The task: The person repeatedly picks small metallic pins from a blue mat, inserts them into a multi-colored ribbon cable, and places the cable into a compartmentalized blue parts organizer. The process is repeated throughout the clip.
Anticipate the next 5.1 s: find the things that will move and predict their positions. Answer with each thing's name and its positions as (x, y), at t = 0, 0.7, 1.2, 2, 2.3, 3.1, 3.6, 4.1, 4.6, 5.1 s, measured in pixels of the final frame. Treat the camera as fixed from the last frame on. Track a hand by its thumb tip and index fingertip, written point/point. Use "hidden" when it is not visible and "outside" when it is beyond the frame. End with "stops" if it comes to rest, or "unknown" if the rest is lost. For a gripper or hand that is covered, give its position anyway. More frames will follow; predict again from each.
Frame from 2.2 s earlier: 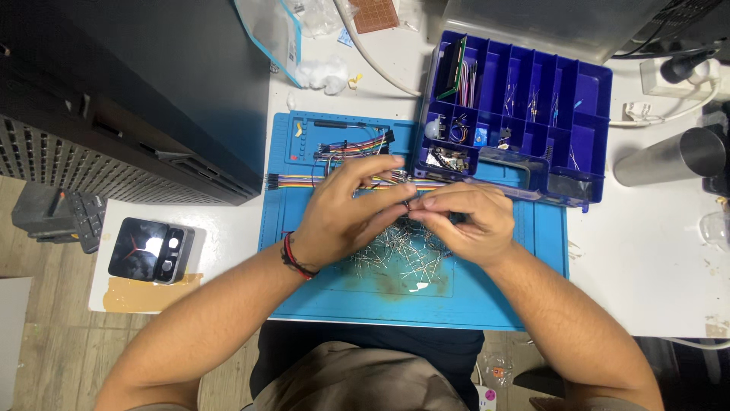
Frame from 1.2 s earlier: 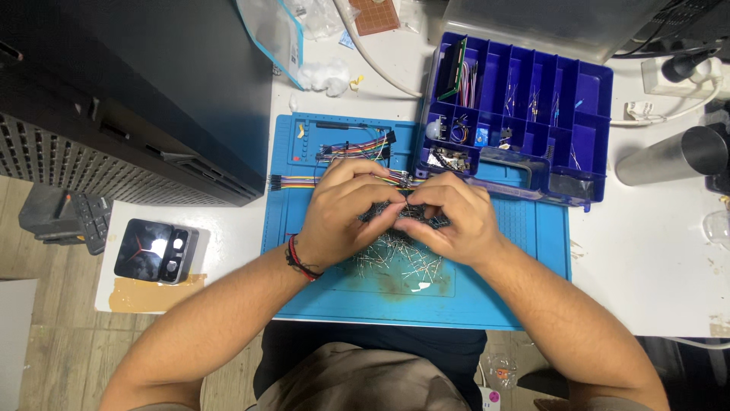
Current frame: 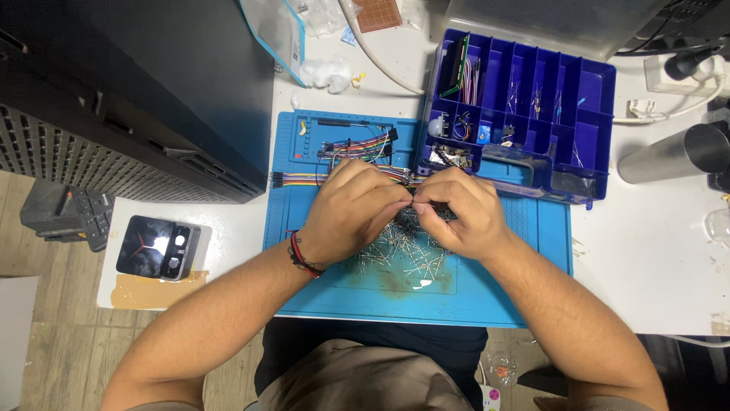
small resistor with thin wire leads: (412, 202) (414, 191) (416, 200) (411, 202) (415, 204) (412, 204) (411, 205) (522, 147) hidden hidden
left hand: (404, 200)/(410, 194) (399, 195)/(403, 188) (410, 206)/(411, 188) (405, 203)/(406, 202) (405, 200)/(408, 198) (405, 202)/(407, 199) (404, 199)/(408, 198) (395, 187)/(398, 183) (400, 181)/(399, 181) (407, 225)/(415, 204)
right hand: (414, 200)/(418, 203) (443, 201)/(446, 194) (421, 198)/(422, 198) (419, 198)/(423, 191) (416, 202)/(419, 203) (417, 201)/(418, 198) (413, 200)/(414, 201) (532, 138)/(532, 150) (582, 117)/(584, 73) (517, 153)/(506, 137)

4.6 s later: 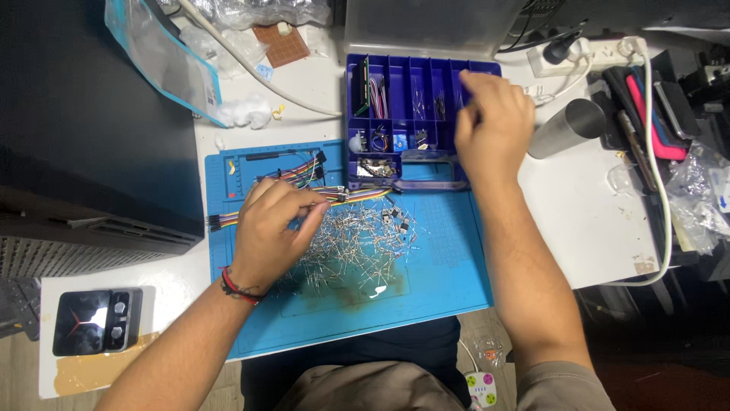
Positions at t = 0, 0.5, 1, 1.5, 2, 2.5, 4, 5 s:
left hand: (324, 203)/(322, 203) (343, 241)/(348, 220) (346, 241)/(343, 234) (344, 233)/(336, 233) (342, 236)/(339, 236) (342, 233)/(336, 237) (333, 232)/(338, 236) (331, 234)/(336, 237)
right hand: (472, 114)/(461, 77) (421, 156)/(408, 144) (422, 169)/(413, 156) (411, 238)/(411, 219) (408, 231)/(403, 218) (404, 213)/(404, 210) (414, 234)/(417, 229) (382, 221)/(384, 222)

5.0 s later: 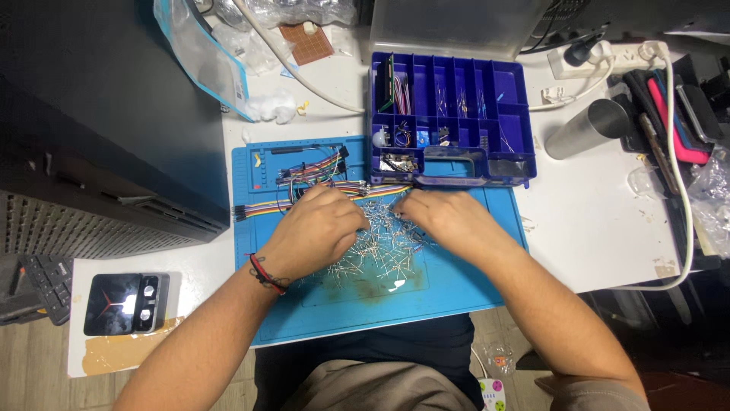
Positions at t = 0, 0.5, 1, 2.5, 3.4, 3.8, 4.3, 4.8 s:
small black transistor with metal tab: hidden hidden (379, 211) (369, 207) (373, 207) (379, 214) (380, 216) (397, 198)
left hand: (354, 226)/(358, 229) (352, 227)/(358, 228) (378, 230)/(379, 200) (365, 211)/(370, 202) (365, 212)/(369, 196) (376, 225)/(379, 207) (373, 221)/(381, 213) (361, 210)/(376, 204)
right hand: (404, 215)/(406, 215) (402, 214)/(400, 212) (394, 216)/(386, 206) (421, 187)/(419, 180) (391, 209)/(388, 207) (386, 209)/(386, 205) (379, 218)/(385, 220) (399, 199)/(400, 196)

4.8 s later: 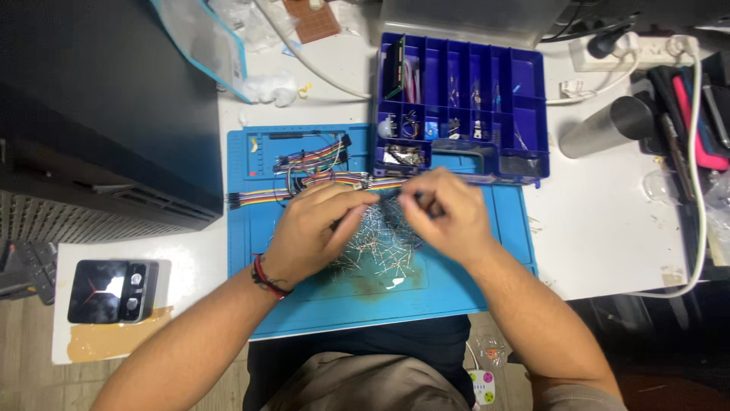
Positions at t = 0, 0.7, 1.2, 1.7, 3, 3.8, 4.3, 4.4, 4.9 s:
small black transistor with metal tab: (401, 194) (477, 133) stops
small black transistor with metal tab: hidden (368, 194) (380, 208) (381, 212) (381, 215) hidden hidden hidden hidden
left hand: (362, 206)/(378, 200) (368, 205)/(370, 190) (371, 213)/(376, 196) (371, 213)/(377, 206) (374, 217)/(377, 213) (348, 189)/(362, 184) (243, 173)/(295, 179) (233, 169)/(288, 177) (277, 164)/(301, 163)
right hand: (403, 195)/(404, 192) (465, 151)/(463, 149) (384, 212)/(384, 208) (382, 213)/(388, 214) (383, 215)/(387, 215) (484, 140)/(499, 121) (381, 229)/(378, 216) (377, 232)/(373, 217) (359, 199)/(360, 194)

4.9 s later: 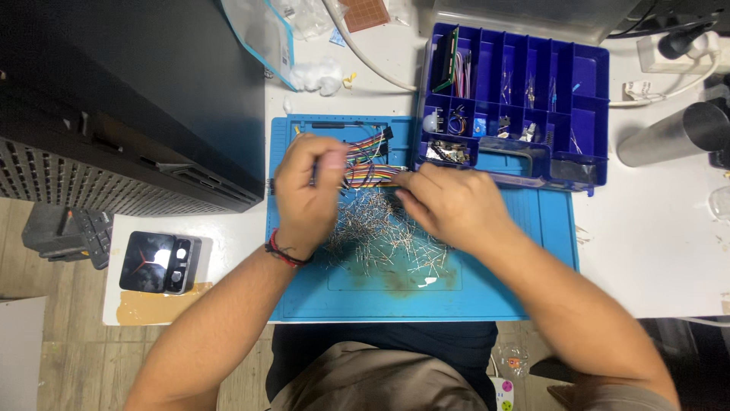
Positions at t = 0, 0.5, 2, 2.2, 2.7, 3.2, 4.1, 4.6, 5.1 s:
tiny component with thin wire leads: hidden (388, 212) (413, 195) (412, 197) (412, 194) (413, 200) (416, 204) stops
left hand: (326, 150)/(348, 151) (367, 155)/(367, 148) (416, 212)/(413, 191) (416, 206)/(414, 201) (412, 202)/(414, 189) (409, 201)/(411, 200) (410, 201)/(417, 200) (413, 207)/(421, 193) (412, 207)/(421, 206)
right hand: (400, 192)/(401, 187) (395, 219)/(395, 212) (415, 190)/(415, 188) (414, 191)/(414, 190) (415, 190)/(416, 187) (415, 195)/(417, 195) (418, 197)/(419, 200) (417, 201)/(423, 202) (419, 197)/(423, 205)

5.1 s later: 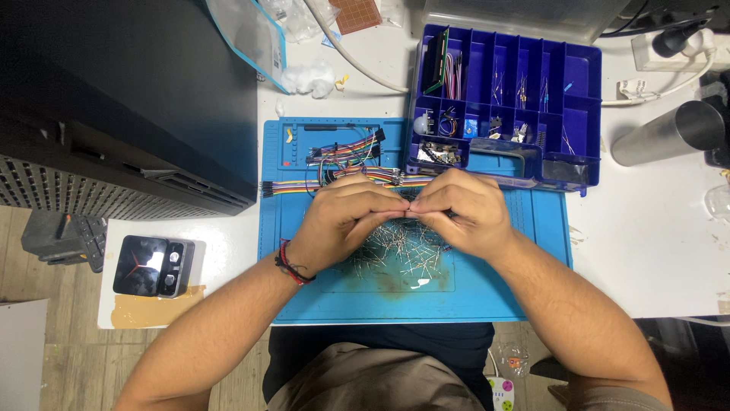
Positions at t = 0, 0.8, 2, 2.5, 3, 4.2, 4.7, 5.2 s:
tiny component with thin wire leads: (408, 210) (403, 204) (404, 204) (401, 199) (401, 197) hidden hidden hidden
left hand: (400, 211)/(409, 210) (398, 205)/(393, 205) (393, 206)/(398, 205) (393, 200)/(396, 196) (392, 198)/(394, 186) (332, 162)/(349, 151) (334, 160)/(346, 153) (339, 164)/(348, 155)
right hand: (407, 201)/(411, 209) (406, 199)/(408, 201) (407, 200)/(410, 201) (404, 195)/(404, 199) (414, 192)/(408, 195) (413, 217)/(438, 207) (404, 237)/(435, 225) (401, 222)/(438, 230)

